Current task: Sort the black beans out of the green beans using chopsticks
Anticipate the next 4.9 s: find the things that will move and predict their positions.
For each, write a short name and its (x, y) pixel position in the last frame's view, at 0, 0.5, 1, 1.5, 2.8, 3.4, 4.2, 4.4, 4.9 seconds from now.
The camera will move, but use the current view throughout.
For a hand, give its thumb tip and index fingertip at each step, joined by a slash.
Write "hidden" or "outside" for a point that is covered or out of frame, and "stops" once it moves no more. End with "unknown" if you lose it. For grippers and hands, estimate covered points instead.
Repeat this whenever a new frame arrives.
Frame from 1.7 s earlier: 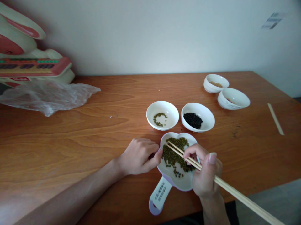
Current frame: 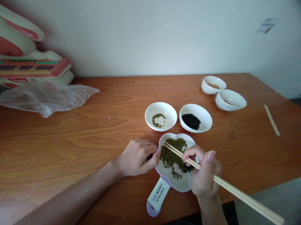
pair of wooden chopsticks: (221, 182) (227, 178) (234, 167) (241, 191) (241, 198) (246, 199) (240, 196) (243, 200) (239, 205)
right hand: (212, 153)/(184, 163) (264, 170)/(202, 166) (262, 152)/(201, 148) (233, 165)/(211, 169) (229, 171)/(207, 177) (246, 177)/(208, 180) (230, 170)/(204, 178) (238, 177)/(205, 181) (234, 183)/(203, 184)

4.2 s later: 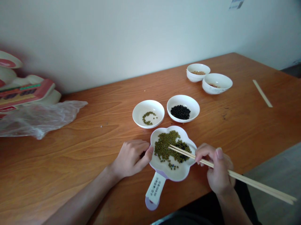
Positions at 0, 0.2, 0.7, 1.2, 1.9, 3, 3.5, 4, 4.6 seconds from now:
pair of wooden chopsticks: (230, 173) (233, 177) (229, 182) (230, 183) (233, 182) (213, 183) (216, 189) (214, 181) (211, 178)
right hand: (218, 151)/(197, 164) (225, 155)/(198, 166) (222, 162)/(196, 170) (240, 172)/(199, 170) (227, 159)/(197, 167) (200, 166)/(191, 171) (216, 174)/(199, 184) (217, 168)/(195, 169) (206, 158)/(189, 160)

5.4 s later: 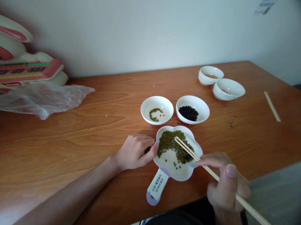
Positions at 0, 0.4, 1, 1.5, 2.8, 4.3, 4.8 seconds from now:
pair of wooden chopsticks: (221, 181) (225, 168) (230, 174) (233, 174) (236, 165) (233, 163) (235, 166)
right hand: (230, 170)/(203, 165) (227, 141)/(193, 140) (226, 149)/(196, 157) (228, 148)/(194, 156) (267, 142)/(193, 141) (227, 137)/(193, 152) (267, 148)/(198, 147)

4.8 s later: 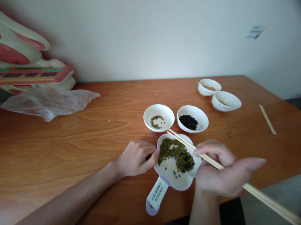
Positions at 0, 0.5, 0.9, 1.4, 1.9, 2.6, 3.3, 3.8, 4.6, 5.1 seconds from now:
pair of wooden chopsticks: (232, 176) (235, 174) (232, 182) (228, 188) (233, 187) (237, 189) (240, 187) (242, 187) (244, 206) (244, 203)
right hand: (259, 160)/(198, 156) (217, 149)/(205, 156) (203, 156)/(196, 168) (196, 162)/(195, 182) (210, 162)/(205, 187) (225, 160)/(213, 188) (241, 160)/(214, 181) (247, 158)/(218, 185) (248, 182)/(224, 209) (230, 177)/(212, 195)

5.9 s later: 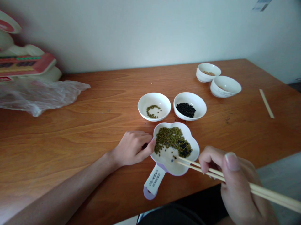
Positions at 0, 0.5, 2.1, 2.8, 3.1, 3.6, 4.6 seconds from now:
pair of wooden chopsticks: (239, 182) (239, 182) (237, 175) (248, 157) (249, 152) (229, 160) (229, 171)
single black bean: (175, 158) (175, 158) (174, 153) (195, 116) hidden hidden hidden
right hand: (224, 156)/(208, 178) (224, 155)/(209, 179) (220, 146)/(206, 169) outside/(244, 163) outside/(244, 150) (234, 150)/(215, 154) (271, 176)/(210, 165)

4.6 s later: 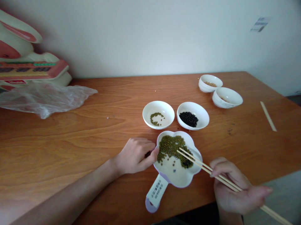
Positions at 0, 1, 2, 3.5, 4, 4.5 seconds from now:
pair of wooden chopsticks: (233, 186) (215, 178) (212, 178) (208, 178) (208, 178) (211, 178)
right hand: (276, 194)/(214, 178) (234, 173)/(194, 168) (220, 166)/(190, 166) (208, 163)/(186, 164) (209, 163)/(188, 166) (210, 161)/(189, 164)

